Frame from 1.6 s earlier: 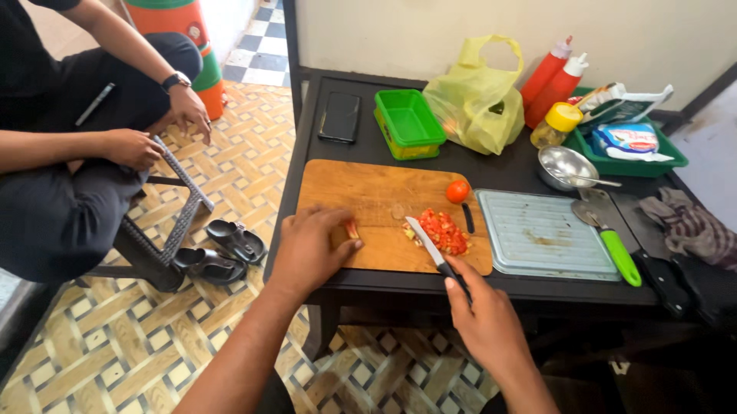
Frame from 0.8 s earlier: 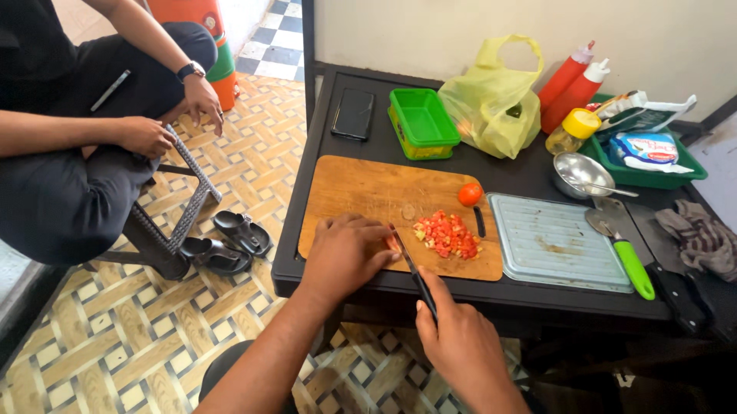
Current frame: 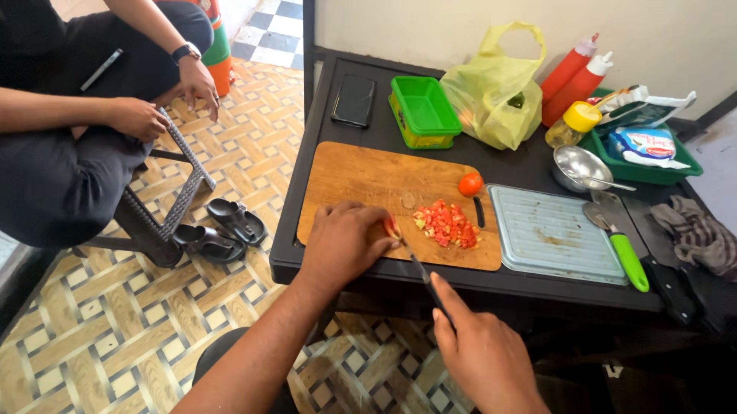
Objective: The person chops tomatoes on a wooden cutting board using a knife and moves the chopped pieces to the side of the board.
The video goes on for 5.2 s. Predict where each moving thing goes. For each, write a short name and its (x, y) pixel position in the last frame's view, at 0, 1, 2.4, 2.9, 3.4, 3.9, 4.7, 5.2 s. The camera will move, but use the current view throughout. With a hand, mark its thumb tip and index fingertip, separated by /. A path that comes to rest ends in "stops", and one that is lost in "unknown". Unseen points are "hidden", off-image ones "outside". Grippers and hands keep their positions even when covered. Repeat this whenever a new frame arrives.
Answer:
black-handled knife: (424, 274) (417, 277) (429, 272) (424, 270) (421, 265) (427, 268) (418, 258) (428, 265)
sliced tomato piece: (390, 228) (389, 222) (402, 235) (400, 235) (401, 239) (399, 230) stops
left hand: (395, 244)/(385, 225) (392, 238)/(384, 227) (404, 240)/(403, 231) (401, 239)/(400, 232) (402, 242)/(399, 236) (406, 241)/(399, 233) stops

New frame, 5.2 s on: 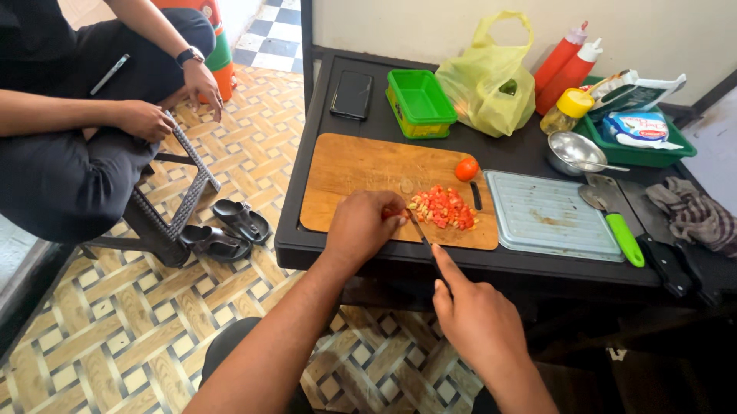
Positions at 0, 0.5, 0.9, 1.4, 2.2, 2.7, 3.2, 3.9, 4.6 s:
black-handled knife: (427, 243) (422, 247) (427, 246) (414, 238) (415, 238) (432, 242) (418, 245) (435, 245) (409, 240)
right hand: (439, 286)/(438, 243) (432, 294)/(429, 251) (437, 289)/(436, 247) (421, 277)/(419, 237) (425, 277)/(424, 236) (442, 288)/(441, 247) (428, 292)/(427, 248) (444, 278)/(442, 239) (415, 279)/(417, 240)

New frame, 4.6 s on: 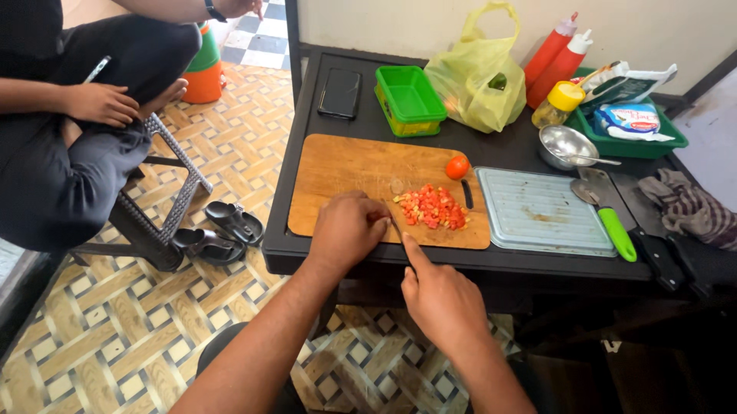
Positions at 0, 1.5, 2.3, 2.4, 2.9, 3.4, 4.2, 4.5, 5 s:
black-handled knife: (402, 238) (420, 243) (426, 263) (438, 258) (423, 226) (456, 250) (428, 222) (435, 235) (477, 248)
left hand: (385, 222)/(383, 217) (388, 219)/(382, 216) (390, 213)/(387, 210) (388, 213)/(392, 210) (376, 200)/(381, 193) (381, 201)/(382, 195) stops
right hand: (409, 276)/(409, 237) (430, 286)/(429, 242) (442, 303)/(436, 258) (449, 293)/(446, 248) (435, 256)/(437, 229) (476, 273)/(480, 259) (428, 237)/(443, 234) (441, 257)/(451, 251) (493, 265)/(498, 251)

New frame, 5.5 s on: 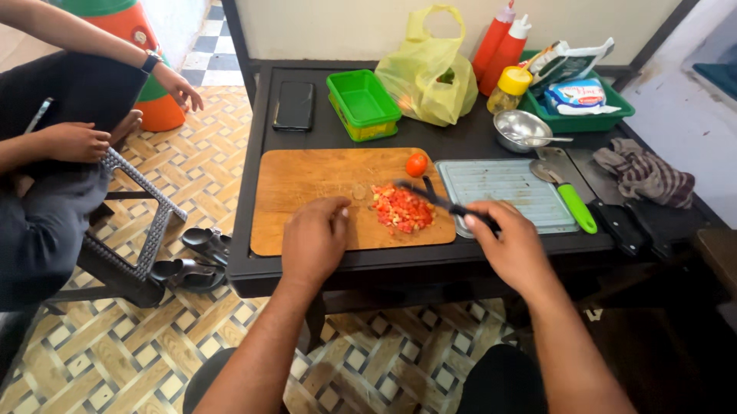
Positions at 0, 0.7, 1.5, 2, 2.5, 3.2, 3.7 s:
black-handled knife: (450, 207) (457, 182) (381, 251) (377, 250) (374, 243) (391, 265) (374, 204)
small whole tomato: (416, 164) (415, 157) (347, 222) stops
left hand: (344, 211)/(343, 203) (420, 171)/(416, 146) (356, 236)/(354, 202) (357, 237)/(350, 208) (356, 237)/(349, 207) (356, 237)/(345, 209) (344, 239)/(350, 205)
right hand: (469, 219)/(472, 207) (462, 202)/(472, 194) (390, 283)/(393, 248) (382, 280)/(385, 245) (377, 265)/(382, 236) (403, 300)/(406, 263) (366, 225)/(364, 224)

